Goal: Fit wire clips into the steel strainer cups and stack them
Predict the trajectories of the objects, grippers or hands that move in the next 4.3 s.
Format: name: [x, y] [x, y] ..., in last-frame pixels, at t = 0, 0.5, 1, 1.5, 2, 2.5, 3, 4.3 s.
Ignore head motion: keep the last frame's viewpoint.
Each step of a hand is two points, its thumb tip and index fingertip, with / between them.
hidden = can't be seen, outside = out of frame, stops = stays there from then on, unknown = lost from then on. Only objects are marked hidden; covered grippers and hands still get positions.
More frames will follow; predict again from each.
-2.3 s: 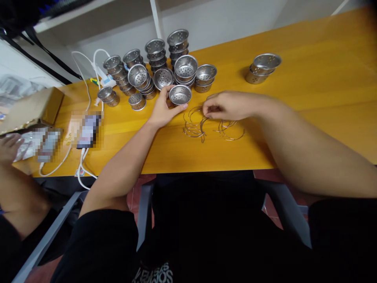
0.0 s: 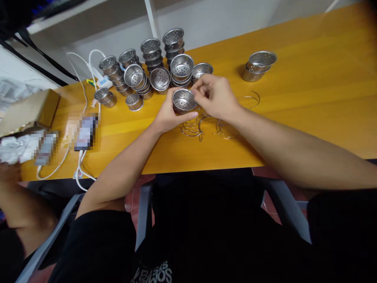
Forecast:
perforated steel strainer cup: [184, 101] [183, 101] [181, 102] [181, 101] [181, 101] [180, 100] [180, 100] [204, 63]
curved wire clip: [191, 92] [190, 93] [186, 98] [186, 103] [186, 100] hidden hidden hidden
left hand: [193, 117]/[184, 90] [193, 117]/[184, 90] [190, 113]/[186, 95] [191, 114]/[184, 92] [189, 115]/[182, 91] [186, 113]/[180, 90] [186, 116]/[180, 89] [185, 108]/[180, 87]
right hand: [179, 94]/[193, 95] [179, 93]/[189, 94] [179, 95]/[187, 95] [182, 108]/[193, 102] [183, 105]/[188, 95] [186, 104]/[184, 94] [186, 110]/[183, 105] [201, 73]/[206, 69]

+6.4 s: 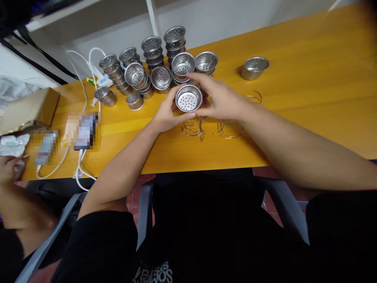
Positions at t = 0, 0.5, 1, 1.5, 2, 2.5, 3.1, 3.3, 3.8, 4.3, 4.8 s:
perforated steel strainer cup: [188, 99] [181, 97] [182, 97] [180, 97] [177, 99] [175, 93] [176, 97] [177, 97] [184, 100] [186, 101] [181, 101]
curved wire clip: hidden hidden [203, 115] [204, 110] [204, 107] [205, 94] [200, 84] [199, 84] [191, 90] [190, 93] [186, 99]
left hand: [189, 119]/[186, 85] [186, 114]/[180, 87] [186, 114]/[181, 88] [187, 112]/[180, 87] [187, 114]/[179, 87] [180, 111]/[172, 79] [184, 113]/[176, 80] [184, 115]/[177, 84] [188, 118]/[181, 89] [196, 120]/[183, 90] [192, 114]/[184, 94]
right hand: [186, 117]/[180, 77] [203, 119]/[195, 112] [203, 117]/[204, 118] [205, 114]/[207, 112] [204, 115]/[203, 111] [200, 104]/[206, 94] [193, 87]/[197, 84] [191, 88]/[197, 85] [183, 95]/[189, 95] [181, 96]/[185, 94] [182, 106]/[187, 101]

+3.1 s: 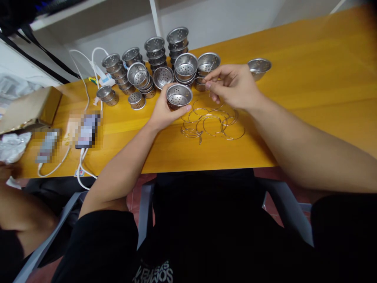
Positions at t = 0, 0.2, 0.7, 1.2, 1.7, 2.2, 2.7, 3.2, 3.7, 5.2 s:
perforated steel strainer cup: [178, 97] [179, 97] [185, 100] [187, 101] [183, 101] [185, 103] [185, 103] [183, 100] [183, 99] [210, 55]
curved wire clip: [203, 84] [201, 84] [194, 91] [192, 93] [188, 99] [190, 106] [190, 106] [187, 101] hidden hidden
left hand: [186, 113]/[178, 81] [186, 115]/[179, 84] [189, 118]/[183, 89] [197, 120]/[185, 90] [194, 114]/[186, 94] [194, 118]/[189, 93] [194, 117]/[189, 93] [190, 116]/[183, 89] [190, 116]/[183, 87] [188, 109]/[187, 89]
right hand: [196, 87]/[199, 84] [194, 88]/[200, 85] [185, 95]/[191, 95] [184, 96]/[187, 94] [185, 106]/[189, 101] [190, 112]/[197, 104] [189, 114]/[196, 104] [190, 98]/[190, 90] [187, 110]/[188, 105] [208, 70]/[210, 59]

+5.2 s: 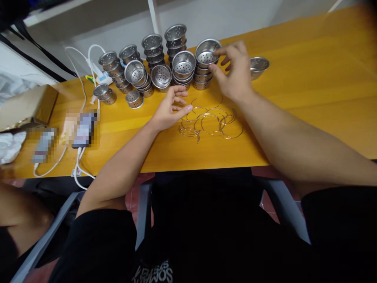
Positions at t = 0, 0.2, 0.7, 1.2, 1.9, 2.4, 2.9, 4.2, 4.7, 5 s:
perforated steel strainer cup: [208, 53] [210, 53] [211, 56] [214, 59] [212, 58] [213, 58] [215, 62] [229, 72] [224, 74] [224, 74]
right hand: [206, 69]/[208, 57] [205, 72]/[211, 50] [204, 79]/[214, 46] [204, 79]/[214, 46] [204, 75]/[221, 40] [203, 78]/[219, 47] [205, 83]/[218, 51] [222, 88]/[235, 66] [234, 78]/[249, 49] [243, 75]/[265, 50]

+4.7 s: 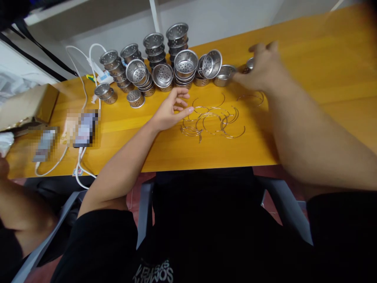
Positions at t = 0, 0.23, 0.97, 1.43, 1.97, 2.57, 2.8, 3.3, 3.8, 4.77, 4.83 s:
perforated steel strainer cup: [250, 65] [258, 64] [195, 93] [185, 92] [187, 94] [188, 95] stops
curved wire clip: hidden hidden hidden hidden hidden [206, 109] [205, 109] [206, 103] [206, 85] [192, 89] [192, 90]
left hand: [188, 111]/[188, 93] [188, 111]/[188, 93] [194, 114]/[187, 83] [189, 108]/[181, 83] [190, 109]/[182, 85] [188, 114]/[183, 87] stops
right hand: [235, 78]/[251, 49] [244, 74]/[267, 49] [188, 108]/[182, 77] [193, 116]/[185, 96] [205, 111]/[201, 111] [207, 108]/[205, 108] [208, 109]/[204, 109] [210, 104]/[208, 106] [204, 90]/[208, 88] [183, 92]/[186, 90] [184, 91]/[185, 90]

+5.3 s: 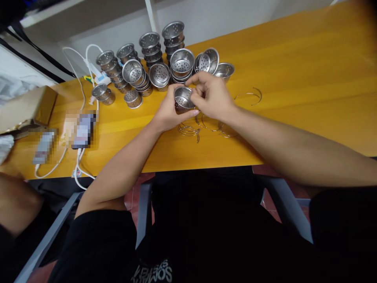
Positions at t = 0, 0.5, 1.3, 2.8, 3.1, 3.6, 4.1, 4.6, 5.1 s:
perforated steel strainer cup: [184, 99] [180, 98] [181, 98] [182, 89] [243, 25] [229, 61] stops
curved wire clip: [188, 91] [187, 95] [185, 103] hidden hidden hidden hidden hidden hidden
left hand: [194, 117]/[184, 86] [188, 113]/[183, 87] [190, 113]/[184, 87] [184, 110]/[178, 80] [184, 102]/[178, 78] [182, 104]/[179, 83] [183, 105]/[181, 84] [182, 105]/[182, 88] [182, 104]/[183, 93]

